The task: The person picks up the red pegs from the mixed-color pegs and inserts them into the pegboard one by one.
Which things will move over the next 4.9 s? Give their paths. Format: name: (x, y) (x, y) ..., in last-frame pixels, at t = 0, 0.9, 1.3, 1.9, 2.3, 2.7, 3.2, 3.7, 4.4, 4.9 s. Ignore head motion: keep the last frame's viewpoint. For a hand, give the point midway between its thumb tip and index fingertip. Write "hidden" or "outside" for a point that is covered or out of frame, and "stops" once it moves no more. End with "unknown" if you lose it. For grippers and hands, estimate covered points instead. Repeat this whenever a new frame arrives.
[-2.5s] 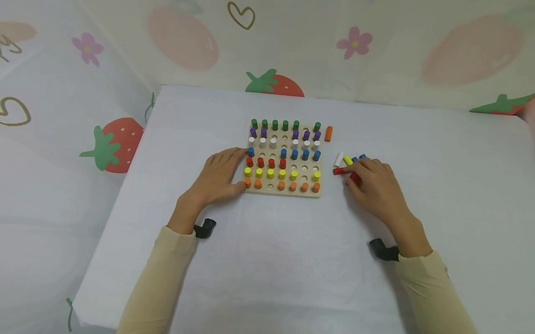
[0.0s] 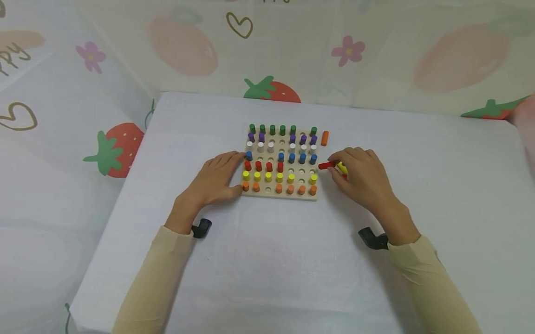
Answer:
red wooden peg: (326, 165) (301, 167) (293, 164) (293, 165) stops
right hand: (322, 167) (294, 167) (286, 168) (285, 169) (286, 169) (288, 169) (307, 170) (327, 174) (341, 184) (349, 185)

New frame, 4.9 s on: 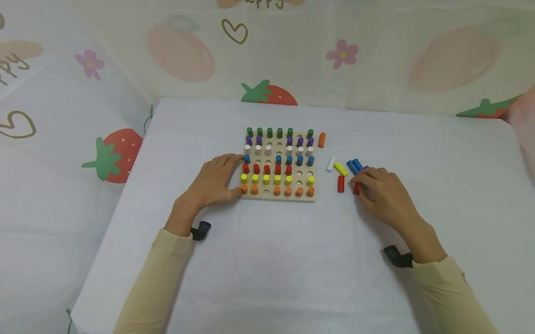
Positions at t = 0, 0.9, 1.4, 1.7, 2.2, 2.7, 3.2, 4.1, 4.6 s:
red wooden peg: (356, 188) (354, 191) (354, 192) (351, 192) (350, 190) (343, 180) (319, 168) (301, 165) (300, 168)
right hand: (347, 186) (350, 191) (353, 194) (351, 193) (345, 191) (333, 183) (313, 170) (295, 167) (292, 171)

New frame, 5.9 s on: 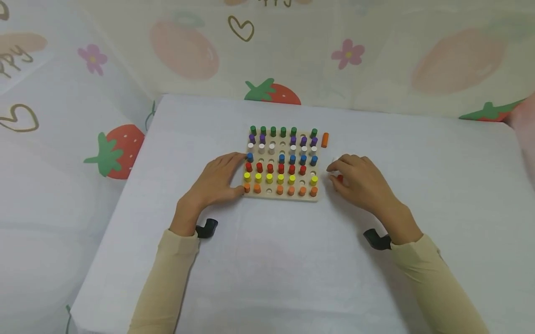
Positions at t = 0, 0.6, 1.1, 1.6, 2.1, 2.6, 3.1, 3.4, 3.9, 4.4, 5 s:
red wooden peg: hidden (338, 184) (338, 184) (339, 188) (343, 188) (347, 189) (341, 184) (337, 182) (329, 175) (318, 170) (314, 168)
right hand: (323, 176) (331, 181) (335, 184) (339, 189) (343, 190) (341, 188) (334, 184) (330, 183) (321, 176) (311, 172) (307, 172)

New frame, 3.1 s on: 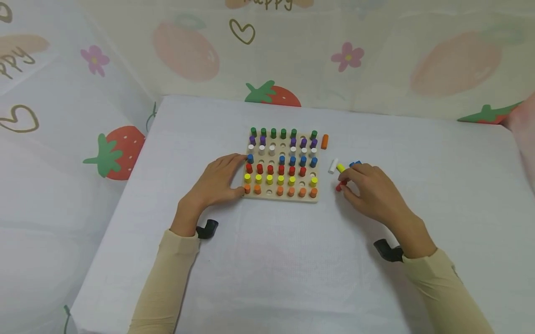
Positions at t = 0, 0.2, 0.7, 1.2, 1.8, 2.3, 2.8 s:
red wooden peg: (341, 186) (337, 183) (329, 177) (318, 172) (314, 169) (314, 170) hidden
right hand: (333, 186) (330, 184) (321, 177) (311, 173) (307, 173) (307, 175) unknown

